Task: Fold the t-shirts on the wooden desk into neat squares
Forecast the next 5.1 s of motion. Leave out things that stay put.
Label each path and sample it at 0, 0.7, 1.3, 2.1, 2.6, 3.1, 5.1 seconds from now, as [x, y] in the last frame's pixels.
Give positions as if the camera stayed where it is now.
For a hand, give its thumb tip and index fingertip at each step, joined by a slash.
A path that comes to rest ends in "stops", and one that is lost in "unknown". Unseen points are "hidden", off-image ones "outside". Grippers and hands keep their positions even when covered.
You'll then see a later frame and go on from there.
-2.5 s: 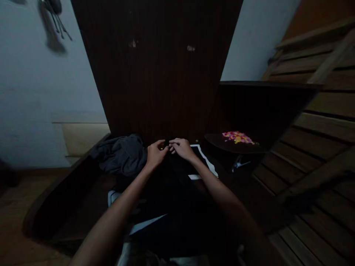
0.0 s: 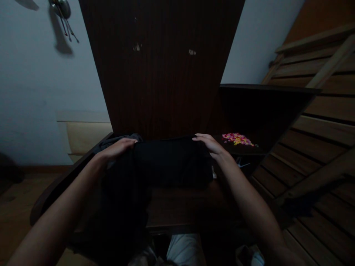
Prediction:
black t-shirt: [147, 170] [153, 176] [153, 181] [146, 185] [148, 184] [149, 184] [154, 165]
left hand: [137, 146]/[137, 150] [146, 157]/[150, 155] [135, 188]/[132, 183] [117, 175]/[116, 177] [128, 176]/[123, 172] [130, 181]/[127, 178] [106, 136]/[103, 132]
right hand: [192, 140]/[192, 139] [190, 161]/[193, 160] [193, 157]/[195, 157] [194, 158]/[198, 158] [199, 159]/[201, 159] [199, 159]/[200, 160] [202, 160]/[203, 161]

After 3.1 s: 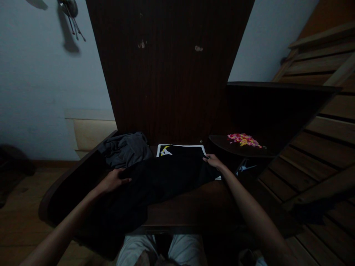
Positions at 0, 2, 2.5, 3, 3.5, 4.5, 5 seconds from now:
black t-shirt: [151, 183] [157, 164] [157, 166] [155, 166] [153, 167] stops
left hand: [133, 180]/[130, 176] [110, 134]/[108, 130] [109, 168]/[103, 164] [104, 168]/[104, 164] [102, 171]/[101, 168] [96, 179]/[94, 185] [95, 187]/[93, 180]

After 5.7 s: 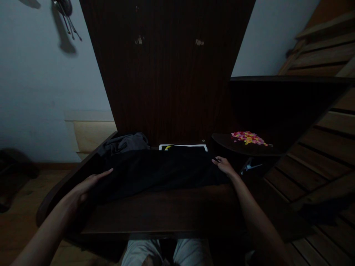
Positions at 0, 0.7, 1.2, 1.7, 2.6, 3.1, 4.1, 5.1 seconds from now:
black t-shirt: [156, 171] [157, 172] [155, 165] [158, 168] [167, 177] [165, 174] [166, 172] [160, 168]
left hand: [114, 170]/[114, 178] [116, 162]/[114, 157] [105, 140]/[98, 129] unknown
right hand: [212, 160]/[213, 163] [211, 160]/[213, 162] [210, 154]/[213, 156] [211, 163]/[212, 161] [154, 186]/[157, 182] [152, 188]/[158, 187] [151, 182]/[153, 184] [164, 152]/[167, 151]

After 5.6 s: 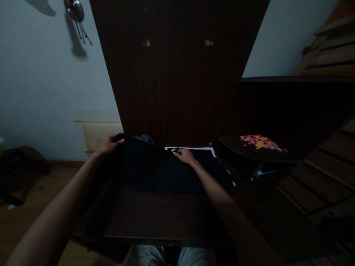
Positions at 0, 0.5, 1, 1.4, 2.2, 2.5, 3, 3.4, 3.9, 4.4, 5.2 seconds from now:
black t-shirt: [166, 171] [168, 169] [169, 168] [170, 169] [169, 171] [188, 172] [193, 170] [195, 170] stops
left hand: [127, 140]/[123, 142] [124, 137]/[121, 141] [125, 139]/[123, 139] [126, 142]/[125, 143] [132, 147]/[136, 132] [177, 145]/[179, 130] [212, 173]/[214, 162] [187, 200]/[193, 177] [176, 189]/[187, 177] [174, 189]/[183, 181] [177, 176]/[178, 163]
right hand: [174, 154]/[177, 154] [183, 158]/[189, 159] [188, 156]/[196, 160] [189, 156]/[194, 151] [169, 162]/[167, 155] [188, 147]/[176, 149] [211, 168]/[213, 160] [213, 170]/[217, 153] [219, 175]/[221, 154] [219, 171]/[221, 164] [219, 171]/[221, 170]

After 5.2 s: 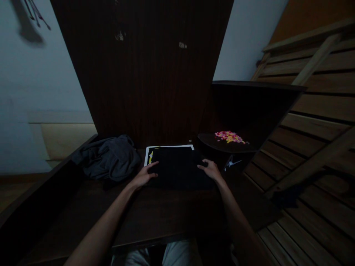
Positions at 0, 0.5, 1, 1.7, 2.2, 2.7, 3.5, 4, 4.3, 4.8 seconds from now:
black t-shirt: [177, 168] [171, 166] [170, 167] [170, 160] [170, 157] [172, 158] [170, 156] [171, 156] [171, 156] [170, 159]
left hand: [159, 175]/[160, 162] [150, 168]/[154, 156] [147, 169]/[150, 158] [150, 166]/[151, 151] [154, 169]/[152, 155] [154, 171]/[152, 159] [164, 156]/[159, 149] [174, 167]/[171, 157] [173, 166]/[170, 157] [170, 166]/[167, 157]
right hand: [198, 166]/[199, 165] [195, 166]/[198, 165] [191, 170]/[196, 169] [192, 152]/[190, 149] [192, 161]/[193, 151] [195, 163]/[194, 154] [177, 156]/[179, 150] [173, 158]/[173, 152] unknown

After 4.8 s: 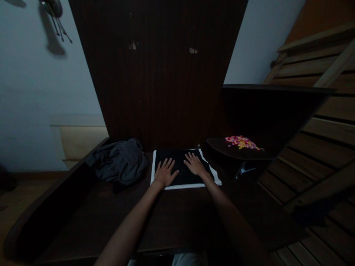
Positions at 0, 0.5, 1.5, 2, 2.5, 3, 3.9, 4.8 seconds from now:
black t-shirt: [180, 167] [188, 187] stops
gray t-shirt: [119, 161] [119, 161] [142, 157] [162, 160] [159, 164] [164, 158] [142, 166] [141, 156]
left hand: [178, 171]/[175, 162] [160, 170]/[162, 162] [170, 168]/[173, 172] [150, 160]/[150, 155] [159, 174]/[153, 156] [124, 142]/[127, 143] [150, 159]/[156, 154] [153, 125]/[153, 125]
right hand: [184, 161]/[185, 155] [181, 166]/[182, 160] [164, 153]/[168, 152] [199, 149]/[196, 150] [183, 157]/[181, 153] [204, 137]/[200, 142] [178, 182]/[175, 180] [153, 178]/[160, 175]

